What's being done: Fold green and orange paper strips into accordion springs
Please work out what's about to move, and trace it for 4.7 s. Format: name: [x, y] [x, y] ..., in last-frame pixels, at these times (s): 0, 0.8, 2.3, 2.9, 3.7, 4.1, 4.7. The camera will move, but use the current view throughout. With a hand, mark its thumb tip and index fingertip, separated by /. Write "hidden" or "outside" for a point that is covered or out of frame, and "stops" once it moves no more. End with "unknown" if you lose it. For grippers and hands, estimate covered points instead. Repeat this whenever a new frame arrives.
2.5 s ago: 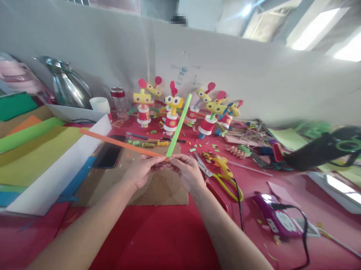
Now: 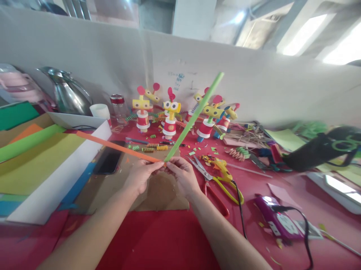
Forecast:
green paper strip: [193, 120] [157, 213] [151, 216] [93, 195] [122, 149] [121, 148] [117, 150]
orange paper strip: [118, 148] [110, 150] [132, 149] [175, 108] [185, 121] [209, 142] [158, 217]
right hand: [168, 163]/[169, 162] [167, 164]/[166, 161] [169, 169]/[172, 172] [168, 164]/[170, 164] [168, 164]/[170, 164] [167, 165]/[167, 164] [167, 164]/[167, 162]

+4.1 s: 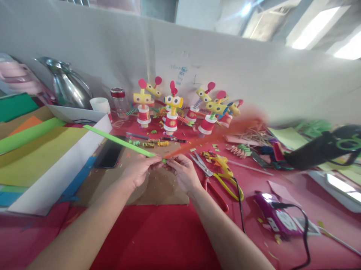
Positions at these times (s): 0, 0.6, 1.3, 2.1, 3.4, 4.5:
green paper strip: [122, 142] [118, 144] [127, 143] [127, 146] [115, 153] [129, 154]
orange paper strip: [212, 137] [159, 211] [152, 206] [148, 207] [158, 209] [165, 208]

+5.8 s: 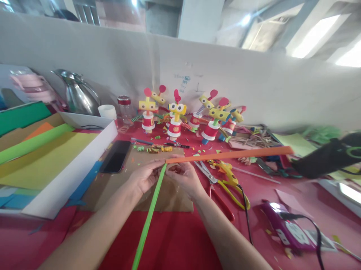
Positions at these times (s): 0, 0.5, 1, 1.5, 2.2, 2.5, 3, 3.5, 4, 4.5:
green paper strip: [151, 213] [165, 216] [198, 123] [192, 120] [238, 142] [222, 125] [218, 165] [216, 164] [212, 162] [202, 147]
orange paper strip: [228, 155] [209, 156] [201, 162] [200, 163] [205, 172] [178, 166] [159, 215] [177, 216] [175, 219] [179, 214]
left hand: [165, 161]/[164, 160] [165, 161]/[162, 161] [167, 163]/[166, 162] [172, 167]/[171, 163] [173, 166]/[171, 161] [162, 157]/[159, 155] [167, 164]/[166, 163] [171, 165]/[172, 162] [172, 165]/[171, 162] [167, 162]/[165, 158]
right hand: [167, 172]/[171, 163] [170, 170]/[165, 165] [170, 166]/[169, 167] [172, 165]/[172, 168] [174, 165]/[174, 169] [175, 166]/[171, 167] [169, 166]/[167, 164] [173, 166]/[172, 167] [174, 165]/[173, 166] [172, 167]/[168, 162]

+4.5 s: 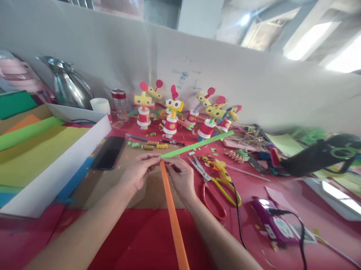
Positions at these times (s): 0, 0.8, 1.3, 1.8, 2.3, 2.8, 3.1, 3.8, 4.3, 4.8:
green paper strip: [197, 145] [191, 150] [192, 153] [196, 144] [201, 135] [205, 143] [220, 183] [188, 212] [165, 210] [165, 211]
orange paper strip: [172, 211] [193, 113] [176, 114] [140, 119] [131, 130] [150, 128] [166, 133] [191, 149] [201, 152] [213, 162]
left hand: [162, 159]/[160, 155] [164, 161]/[165, 156] [165, 163]/[166, 158] [163, 158]/[162, 160] [163, 160]/[158, 161] [163, 159]/[160, 160] [164, 160]/[163, 162] [162, 161]/[162, 156] [162, 158]/[161, 151] [167, 160]/[166, 154]
right hand: [167, 165]/[163, 160] [167, 161]/[166, 160] [167, 163]/[166, 165] [164, 163]/[168, 165] [166, 163]/[163, 165] [164, 164]/[163, 164] [166, 165]/[164, 159] [171, 166]/[162, 163] [170, 170]/[164, 166] [170, 160]/[167, 160]

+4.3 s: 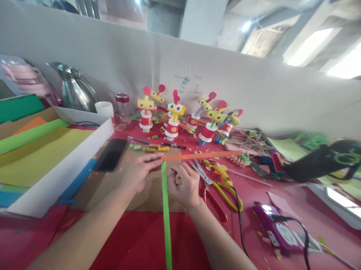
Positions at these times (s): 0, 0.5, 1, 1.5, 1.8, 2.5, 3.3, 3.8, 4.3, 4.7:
green paper strip: [166, 213] [166, 214] [170, 214] [175, 212] [199, 212] [154, 117] [148, 131] [123, 144] [137, 151] [142, 146]
orange paper strip: [203, 155] [215, 166] [213, 164] [206, 140] [199, 149] [195, 148] [204, 145] [200, 133] [185, 131] [191, 127]
left hand: [165, 160]/[164, 154] [169, 163]/[168, 157] [169, 164]/[168, 159] [164, 159]/[163, 155] [166, 161]/[165, 157] [169, 165]/[169, 160] [167, 164]/[167, 164] [166, 165]/[164, 162] [169, 163]/[168, 164] [169, 163]/[167, 164]
right hand: [172, 172]/[166, 169] [172, 163]/[169, 163] [172, 164]/[169, 162] [169, 166]/[169, 162] [170, 166]/[168, 163] [170, 164]/[170, 164] [170, 164]/[167, 168] [166, 166]/[165, 167] [171, 164]/[169, 173] [170, 165]/[168, 171]

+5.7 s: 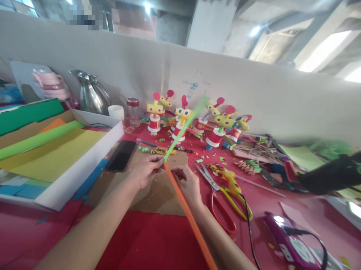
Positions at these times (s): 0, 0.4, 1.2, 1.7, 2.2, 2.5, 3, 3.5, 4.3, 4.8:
green paper strip: [185, 127] [166, 133] [133, 163] [143, 155] [142, 157] [134, 159] [135, 158] [136, 159] [136, 165] [137, 155]
orange paper strip: [189, 214] [231, 166] [203, 142] [204, 141] [187, 138] [191, 134] [191, 135] [192, 130] [161, 129] [185, 132]
left hand: [167, 161]/[165, 159] [176, 167]/[173, 165] [173, 170]/[173, 171] [173, 172]/[172, 172] [171, 169]/[172, 169] [171, 168]/[172, 168] [171, 168]/[172, 171] [171, 167]/[172, 171] [162, 163]/[159, 163] [171, 166]/[172, 167]
right hand: [173, 174]/[170, 172] [175, 168]/[172, 164] [175, 170]/[173, 175] [173, 171]/[173, 174] [175, 170]/[172, 168] [174, 170]/[172, 168] [173, 170]/[170, 171] [173, 170]/[172, 169] [177, 169]/[173, 165] [175, 169]/[172, 168]

